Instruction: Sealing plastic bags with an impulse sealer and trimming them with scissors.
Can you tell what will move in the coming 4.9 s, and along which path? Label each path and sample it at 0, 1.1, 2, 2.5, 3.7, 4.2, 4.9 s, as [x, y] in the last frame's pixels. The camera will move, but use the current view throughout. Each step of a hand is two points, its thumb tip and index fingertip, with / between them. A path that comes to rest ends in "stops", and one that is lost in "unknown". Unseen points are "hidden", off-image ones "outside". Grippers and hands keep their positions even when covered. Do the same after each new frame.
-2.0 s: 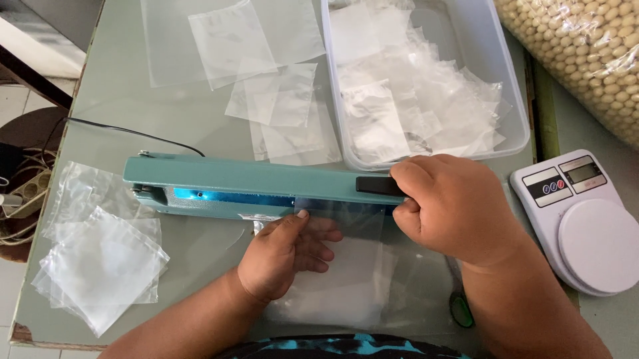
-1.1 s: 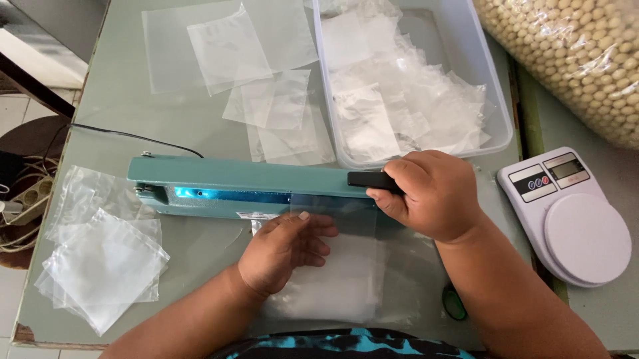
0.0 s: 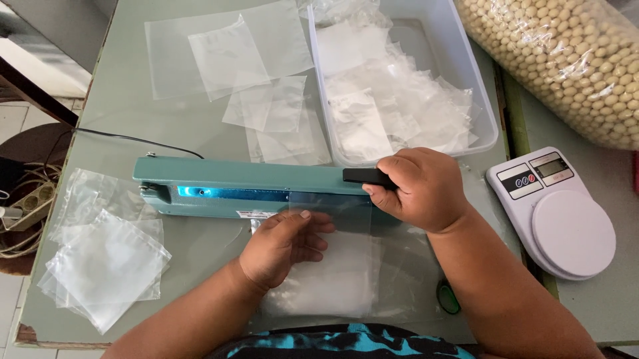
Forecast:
small clear plastic bag: [329, 241] [329, 244] [325, 243] [325, 246] [326, 231] [327, 228] [329, 225]
right hand: [371, 186]/[384, 172] [369, 185]/[381, 172] [368, 183]/[382, 168] [368, 184]/[384, 170] [427, 203]/[447, 201] [361, 216]/[364, 227] [371, 219]/[370, 232]

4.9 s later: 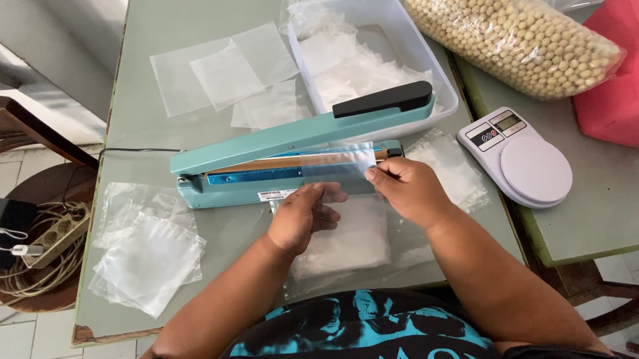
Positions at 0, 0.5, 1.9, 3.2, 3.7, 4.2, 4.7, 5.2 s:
teal impulse sealer: [295, 163] [295, 163] [295, 163] [295, 163] [295, 163] [301, 148] [291, 166] [289, 169]
small clear plastic bag: [340, 186] [354, 212] [342, 195] [345, 186] [344, 197] [345, 199] [342, 198] [341, 196]
left hand: [317, 186]/[337, 186] [332, 205]/[347, 206] [318, 187]/[338, 199] [313, 182]/[338, 201] stops
right hand: [374, 172]/[375, 185] [384, 197]/[382, 194] [377, 172]/[378, 158] [368, 151]/[369, 144] [397, 132]/[404, 137] [409, 132]/[425, 110] [367, 154]/[399, 140] [367, 160]/[394, 147]

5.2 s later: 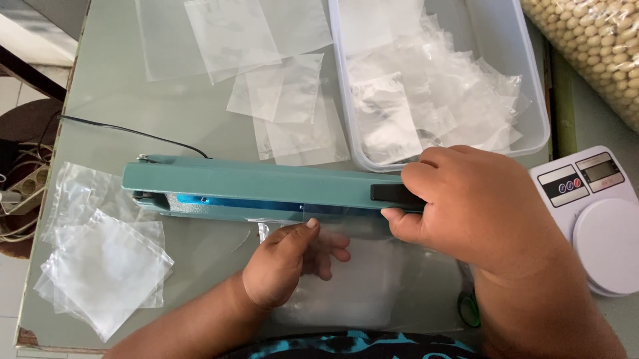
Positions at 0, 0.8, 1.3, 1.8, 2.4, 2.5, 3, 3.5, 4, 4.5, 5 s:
teal impulse sealer: [288, 191] [281, 196] [283, 194] [281, 195] [281, 194] [280, 194] [279, 194] [279, 194] [290, 201] [301, 192] [301, 192]
small clear plastic bag: [347, 249] [345, 255] [347, 255] [347, 256] [347, 254] [347, 255] [347, 255] [346, 253] [345, 249] [350, 235] [351, 240]
left hand: [314, 219]/[346, 244] [315, 229]/[343, 242] [314, 231]/[342, 241] [316, 232]/[342, 241] [320, 235]/[342, 241] [320, 235]/[342, 240] [320, 235]/[341, 240] [320, 235]/[340, 239] [320, 232]/[341, 236] stops
right hand: [395, 211]/[439, 206] [393, 214]/[433, 196] [395, 214]/[431, 197] [395, 214]/[429, 196] [395, 213]/[430, 195] [394, 213]/[429, 195] [391, 214]/[425, 194] [392, 209]/[437, 194] [393, 200]/[433, 187] [506, 225]/[513, 216] [391, 230]/[388, 242]

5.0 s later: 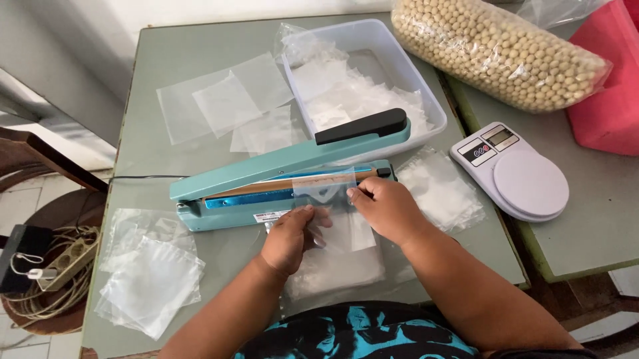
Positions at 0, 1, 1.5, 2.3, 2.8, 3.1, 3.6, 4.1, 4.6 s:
small clear plastic bag: [332, 209] [354, 250] [372, 259] [379, 276] [394, 283] [394, 282] [379, 247] [331, 252] [330, 252]
left hand: [308, 209]/[327, 212] [333, 237]/[334, 235] [344, 245]/[344, 255] [373, 275]/[390, 275] [374, 279]/[382, 281] [332, 292]/[356, 263] [346, 276]/[342, 267] [284, 256]/[280, 248] [290, 264]/[259, 234]
right hand: [355, 191]/[358, 203] [403, 235]/[407, 247] [440, 250]/[440, 266] [435, 302]/[444, 266] [468, 295]/[463, 295] [477, 274]/[471, 281] [472, 256]/[467, 259] outside outside

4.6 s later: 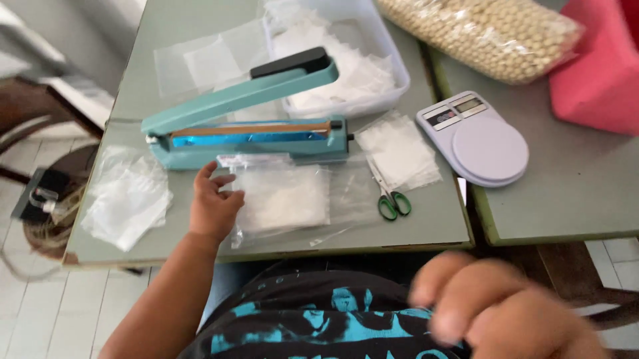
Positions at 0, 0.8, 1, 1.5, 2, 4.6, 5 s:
large crumpled clear plastic bag: outside outside outside outside outside outside [501, 87]
left hand: [235, 193]/[214, 167] [245, 198]/[240, 184] [240, 195]/[239, 187] [262, 209]/[243, 172] [275, 236]/[272, 202] [249, 230]/[257, 217] [278, 198]/[291, 164]
right hand: outside [358, 215]/[357, 209] [340, 215]/[343, 208] [329, 228]/[332, 218] [329, 221]/[344, 220] outside outside

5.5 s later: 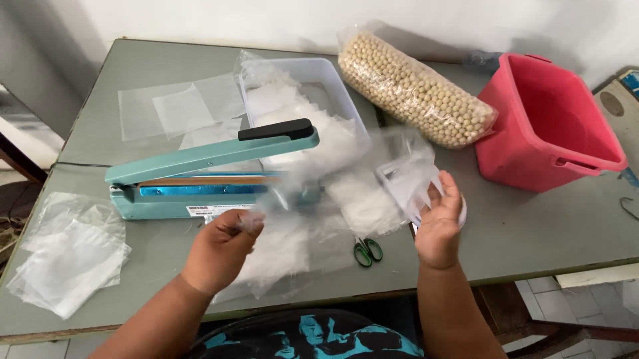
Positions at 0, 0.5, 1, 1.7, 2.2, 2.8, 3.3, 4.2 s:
large crumpled clear plastic bag: [339, 194] [301, 213] [284, 184] [308, 220] [272, 228] [284, 223] [229, 218] [208, 235]
left hand: [257, 223]/[259, 223] [228, 213]/[235, 227] [51, 231]/[135, 187] [284, 264]/[259, 236] [213, 234]/[226, 230] [217, 244]/[209, 180] [137, 198]/[112, 240] [130, 201]/[142, 233]
right hand: [465, 232]/[450, 175] [375, 201]/[383, 190] [426, 202]/[416, 208] [327, 273]/[313, 239] [338, 232]/[354, 244] [293, 259]/[301, 253] [319, 232]/[310, 240] [343, 181]/[342, 183]

